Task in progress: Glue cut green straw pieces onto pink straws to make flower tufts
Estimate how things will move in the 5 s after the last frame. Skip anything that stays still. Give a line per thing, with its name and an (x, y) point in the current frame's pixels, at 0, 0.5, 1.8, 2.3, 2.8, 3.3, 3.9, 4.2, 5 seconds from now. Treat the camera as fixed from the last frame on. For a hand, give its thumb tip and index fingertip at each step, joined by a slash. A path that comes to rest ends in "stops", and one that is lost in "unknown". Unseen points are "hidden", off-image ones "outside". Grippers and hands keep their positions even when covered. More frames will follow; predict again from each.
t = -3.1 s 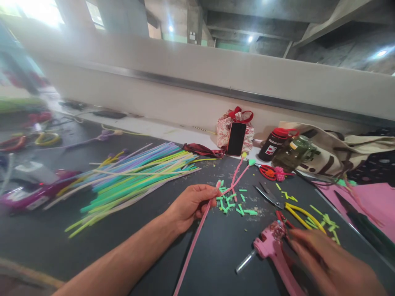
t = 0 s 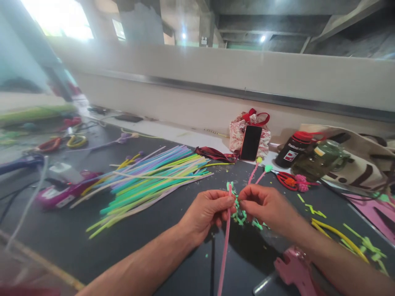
long pink fuzzy stem: (226, 240) (220, 236) (223, 239) (220, 237) (220, 234) (218, 236) (174, 265) (170, 268) (233, 202)
left hand: (236, 199)/(234, 204) (232, 193)/(227, 204) (237, 200)/(232, 212) (236, 198)/(229, 211) (234, 197)/(227, 210) (238, 201)/(232, 210) stops
right hand: (241, 205)/(241, 207) (256, 197)/(251, 199) (240, 203)/(243, 210) (241, 194)/(239, 204) (253, 198)/(248, 200) (240, 204)/(242, 207) (249, 197)/(251, 202) (247, 197)/(249, 202) (241, 198)/(243, 201)

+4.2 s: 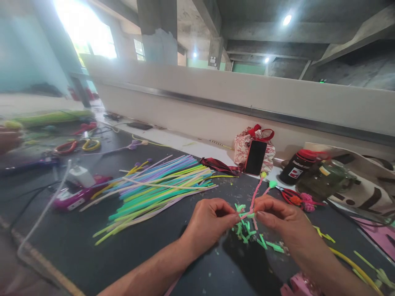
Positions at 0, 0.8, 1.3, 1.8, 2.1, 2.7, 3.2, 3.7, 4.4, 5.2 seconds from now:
long pink fuzzy stem: (177, 283) (239, 216) (241, 218) (242, 216) (242, 216) (243, 215) (242, 215) (241, 216) hidden hidden
short green straw piece: (251, 216) (244, 209) (244, 211) (244, 209) (244, 209) (245, 209) (244, 210) (244, 208) (246, 212) (246, 213)
left hand: (240, 216)/(237, 222) (237, 219)/(238, 224) (237, 220)/(239, 224) (238, 216)/(239, 221) (239, 216)/(238, 222) (239, 216)/(238, 222) (235, 215)/(239, 223) stops
right hand: (254, 212)/(256, 218) (248, 213)/(250, 217) (248, 212)/(251, 217) (248, 212)/(249, 217) (248, 211)/(250, 216) (248, 212)/(249, 215) (248, 212)/(247, 213) (260, 218)/(255, 215) (251, 215)/(250, 225) (252, 214)/(251, 224)

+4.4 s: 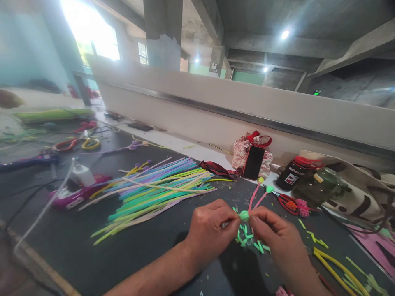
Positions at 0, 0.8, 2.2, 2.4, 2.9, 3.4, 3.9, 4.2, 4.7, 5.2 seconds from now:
short green straw piece: (244, 215) (244, 216) (243, 217) (244, 221) hidden hidden hidden hidden (224, 271) (222, 270)
left hand: (235, 218)/(240, 228) (233, 218)/(239, 228) (239, 223)/(238, 230) (237, 227)/(238, 235) (236, 231)/(239, 237) (236, 229)/(240, 236) (236, 225)/(238, 231) (238, 222)/(240, 227) (239, 216)/(236, 220) (238, 217)/(237, 221)
right hand: (250, 218)/(248, 228) (251, 217)/(250, 226) (249, 225)/(244, 204) (252, 229)/(244, 213) (253, 233)/(243, 228) (252, 228)/(245, 228) (252, 227)/(241, 217) (263, 216)/(254, 204) (247, 249)/(246, 258) (228, 261)/(227, 272)

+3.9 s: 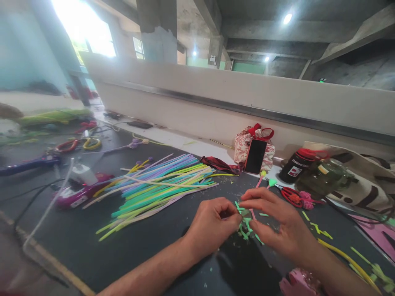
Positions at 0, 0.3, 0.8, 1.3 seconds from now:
left hand: (237, 219)/(239, 225) (240, 216)/(242, 221) (241, 210)/(238, 214) (239, 211)/(238, 214)
right hand: (254, 221)/(242, 211) (265, 209)/(255, 198) (249, 242)/(248, 251) (231, 253)/(230, 264)

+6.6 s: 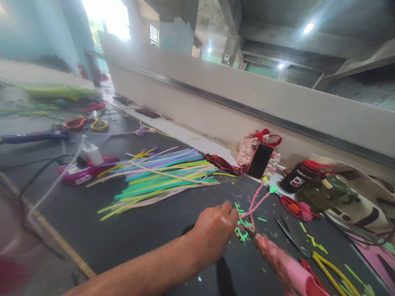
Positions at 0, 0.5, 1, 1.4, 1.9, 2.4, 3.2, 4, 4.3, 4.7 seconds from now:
long pink fuzzy stem: (241, 217) (241, 216) (237, 217) (236, 222) (248, 214) (191, 266) (199, 264) (199, 266) (196, 266) (193, 266)
short green straw piece: hidden hidden hidden hidden (270, 229) (269, 234) (261, 229) (257, 226) (256, 223) (255, 222)
left hand: (224, 226)/(230, 227) (230, 220)/(234, 224) (252, 237)/(251, 233) (247, 238)/(250, 239) (247, 216)/(251, 235) (257, 229)/(252, 236) (251, 216)/(252, 237) (251, 224)/(255, 245) (252, 228)/(255, 245) (255, 226)/(255, 245)

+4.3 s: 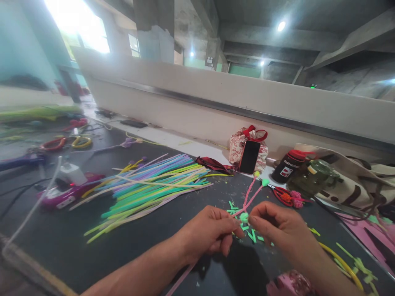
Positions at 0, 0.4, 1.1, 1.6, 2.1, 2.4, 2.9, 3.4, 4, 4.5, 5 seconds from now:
long pink fuzzy stem: (188, 272) (185, 272) (169, 286) hidden hidden hidden hidden (201, 257) (200, 260) stops
short green straw piece: (245, 219) (244, 217) (244, 216) (242, 212) (241, 214) (240, 214) (241, 212) (240, 211) (240, 215) (237, 207) (237, 207)
left hand: (241, 224)/(246, 240) (243, 222)/(245, 240) (241, 217)/(242, 238) (236, 217)/(238, 221) (236, 219)/(238, 226) (234, 218)/(238, 226) (237, 214)/(236, 224) (235, 215)/(231, 222) (237, 218)/(235, 225) (233, 213)/(232, 222) (232, 214)/(232, 222)
right hand: (250, 218)/(252, 228) (250, 217)/(252, 227) (248, 216)/(249, 225) (246, 215)/(248, 225) (246, 215)/(247, 225) (245, 216)/(247, 227) (260, 209)/(255, 224) (252, 214)/(246, 212) (247, 217)/(243, 217) (248, 215)/(243, 212) (244, 213)/(241, 216)

